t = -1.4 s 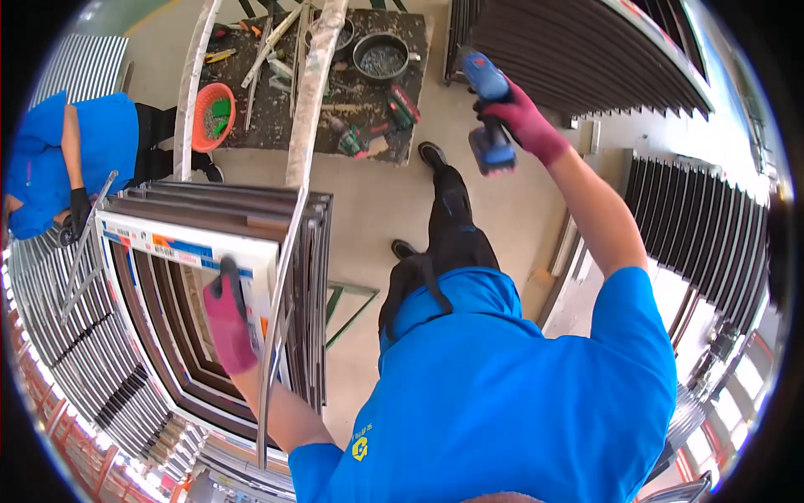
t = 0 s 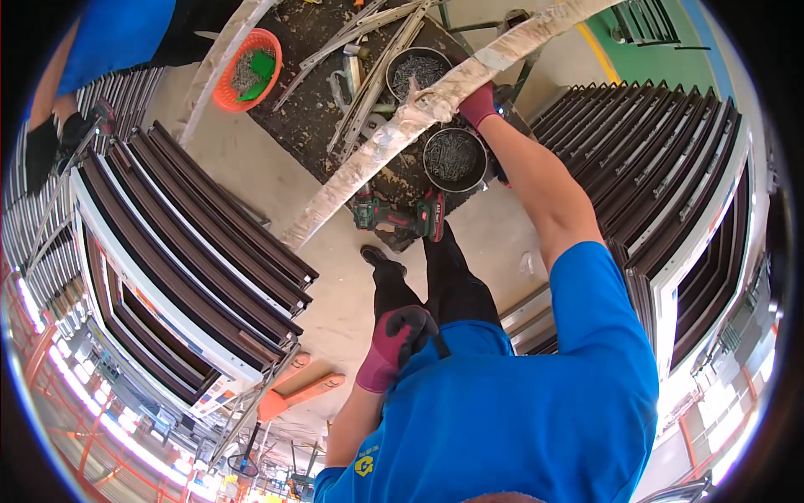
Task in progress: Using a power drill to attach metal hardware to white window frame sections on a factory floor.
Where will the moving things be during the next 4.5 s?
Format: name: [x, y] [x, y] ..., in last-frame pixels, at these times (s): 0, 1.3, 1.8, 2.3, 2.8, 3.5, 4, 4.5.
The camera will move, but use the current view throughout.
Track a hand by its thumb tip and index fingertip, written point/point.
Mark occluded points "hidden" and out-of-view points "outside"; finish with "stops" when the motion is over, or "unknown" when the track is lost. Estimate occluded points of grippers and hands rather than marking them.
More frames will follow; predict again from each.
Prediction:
blue cordless drill: [499, 141] [469, 157] stops
green and red cordless drill: [393, 216] [393, 216] [393, 216] [393, 216] [393, 216] [393, 216] [393, 216] [385, 232]
handful of screws: hidden hidden [410, 47] [389, 202] [391, 287] hidden hidden hidden
left hand: [419, 316]/[430, 331] [418, 303]/[432, 296] [400, 276]/[418, 264] [378, 196]/[396, 184] [375, 291]/[400, 268] [373, 322]/[381, 315] [352, 304]/[360, 305] [321, 361]/[330, 365]
right hand: [449, 82]/[454, 73] [432, 81]/[426, 77] [416, 52]/[418, 43] [409, 211]/[385, 185] [399, 302]/[391, 276] [387, 344]/[370, 319] [378, 319]/[368, 285] [389, 256]/[393, 219]

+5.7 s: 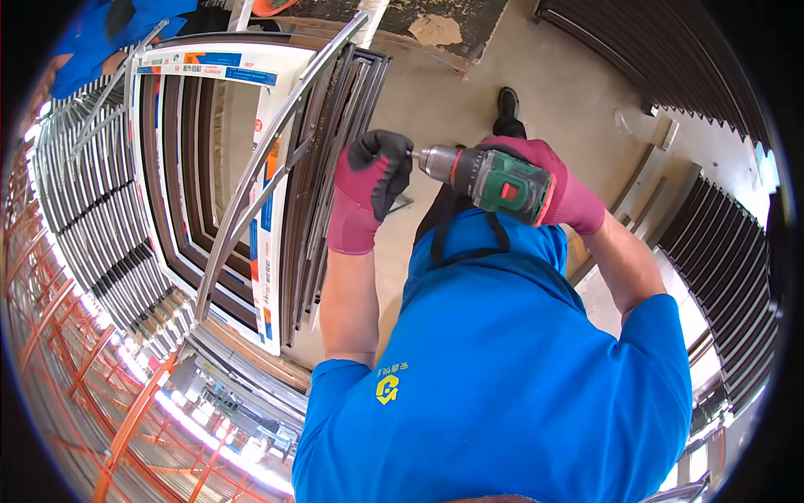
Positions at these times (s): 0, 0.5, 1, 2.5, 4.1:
green and red cordless drill: [495, 181] [423, 124] [411, 116] [434, 120] [532, 180]
left hand: [406, 146]/[413, 153] [301, 240]/[324, 253] [192, 191]/[207, 187] [192, 123]/[211, 127] [376, 136]/[409, 114]
right hand: [499, 210]/[479, 160] [417, 155]/[407, 119] [405, 150]/[397, 115] [429, 152]/[420, 114] [522, 231]/[513, 173]

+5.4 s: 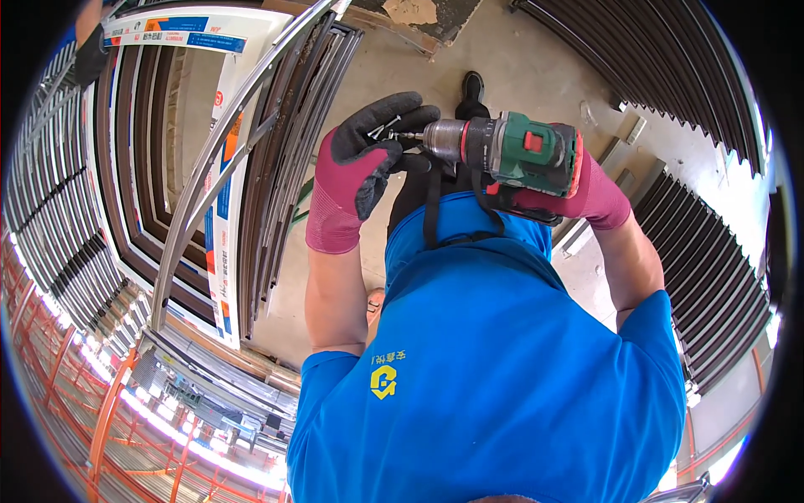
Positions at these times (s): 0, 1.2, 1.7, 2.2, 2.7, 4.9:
green and red cordless drill: [515, 152] [509, 139] [495, 144] [411, 87] [394, 84] [374, 92]
handful of screws: [383, 131] [392, 156] [368, 154] hidden hidden hidden
left hand: [399, 144]/[408, 98] [399, 173]/[420, 132] [371, 165]/[392, 143] [141, 383]/[183, 388] [189, 68]/[191, 91] [168, 81]/[204, 87]
right hand: [514, 207]/[499, 157] [536, 186]/[498, 125] [519, 186]/[485, 141] [404, 118]/[390, 89] [387, 115]/[378, 86] [396, 108]/[389, 61]

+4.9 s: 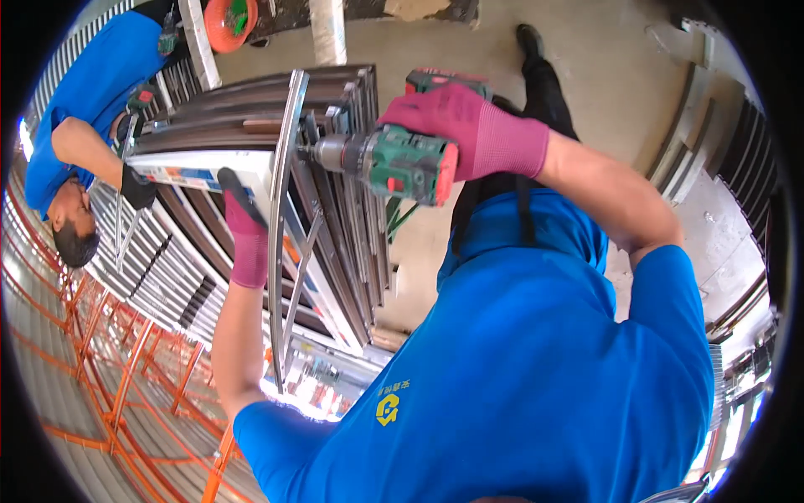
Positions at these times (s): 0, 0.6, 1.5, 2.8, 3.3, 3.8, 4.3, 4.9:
green and red cordless drill: [396, 158] [440, 5] outside stops
long metal friction hinge: [279, 207] [279, 207] [323, 216] [359, 175] [359, 175] [359, 175] [349, 186] [337, 199]
small wooden spacer block: [261, 126] [261, 126] [252, 114] [385, 186] [380, 183] [378, 194] hidden hidden
left hand: [219, 186]/[253, 177] [251, 305]/[262, 313] [277, 329]/[276, 342] [381, 275]/[376, 290] [379, 499]/[364, 496] [354, 368]/[360, 367] [279, 255]/[290, 252] [279, 264]/[295, 270]
right hand: [421, 171]/[391, 130] [445, 16]/outside [267, 102]/[246, 86] [394, 147]/[376, 141] [396, 154]/[379, 150] [404, 163]/[388, 158] [364, 196]/[373, 191] [363, 189]/[371, 187]

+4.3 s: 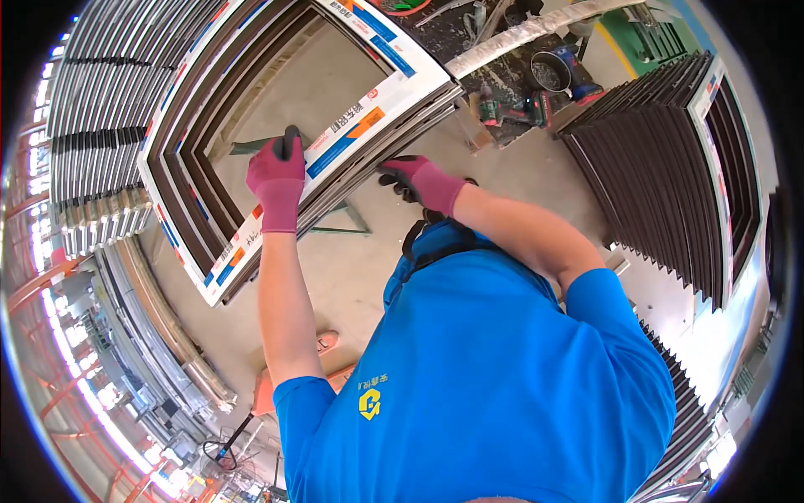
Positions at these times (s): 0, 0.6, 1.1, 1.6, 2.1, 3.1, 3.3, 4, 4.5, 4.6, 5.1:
long metal friction hinge: [383, 148] [382, 147] [367, 156] stops
small wooden spacer block: hidden hidden [446, 100] [400, 74] hidden hidden hidden hidden hidden hidden hidden
white window frame: [276, 132] [276, 132] [261, 111] [242, 107] [235, 106] [236, 102] [236, 102] [235, 102] [236, 100] [236, 102] [245, 104]
left hand: [292, 133]/[288, 144] [286, 138]/[282, 159] [279, 145]/[275, 172] [267, 151]/[266, 161] [264, 158]/[263, 154] [265, 153]/[265, 154] [265, 155]/[266, 155] [264, 153]/[265, 159] [264, 153]/[265, 160] [262, 155]/[264, 158] [265, 150]/[267, 157]
right hand: [383, 164]/[382, 169] [389, 159]/[389, 165] [461, 92]/[458, 79] [422, 72]/[423, 61] [412, 71]/[410, 62] [435, 74]/[429, 67] [424, 85]/[421, 72] [423, 81]/[412, 62] [431, 86]/[420, 69] [437, 87]/[426, 71] [443, 95]/[432, 83]

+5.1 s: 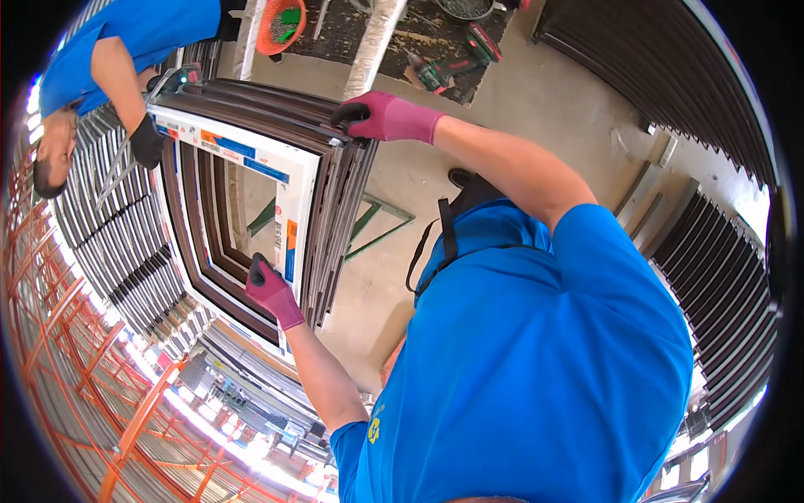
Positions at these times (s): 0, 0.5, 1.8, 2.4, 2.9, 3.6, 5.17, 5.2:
white window frame: [229, 216] [233, 222] [238, 262] [239, 266] [242, 265] [244, 256] [233, 284] [233, 285]
left hand: [258, 259]/[264, 260] [266, 252]/[280, 268] [239, 265]/[259, 267] [242, 274]/[235, 260] [242, 277]/[234, 261] [254, 281]/[270, 285] [281, 351]/[297, 350] [284, 353]/[300, 352]
right hand: [355, 131]/[340, 123] [346, 110]/[340, 88] [299, 219]/[279, 199] [292, 216]/[276, 199] [292, 220]/[279, 199] [298, 227]/[289, 199] [284, 220]/[252, 212] [281, 220]/[248, 212]

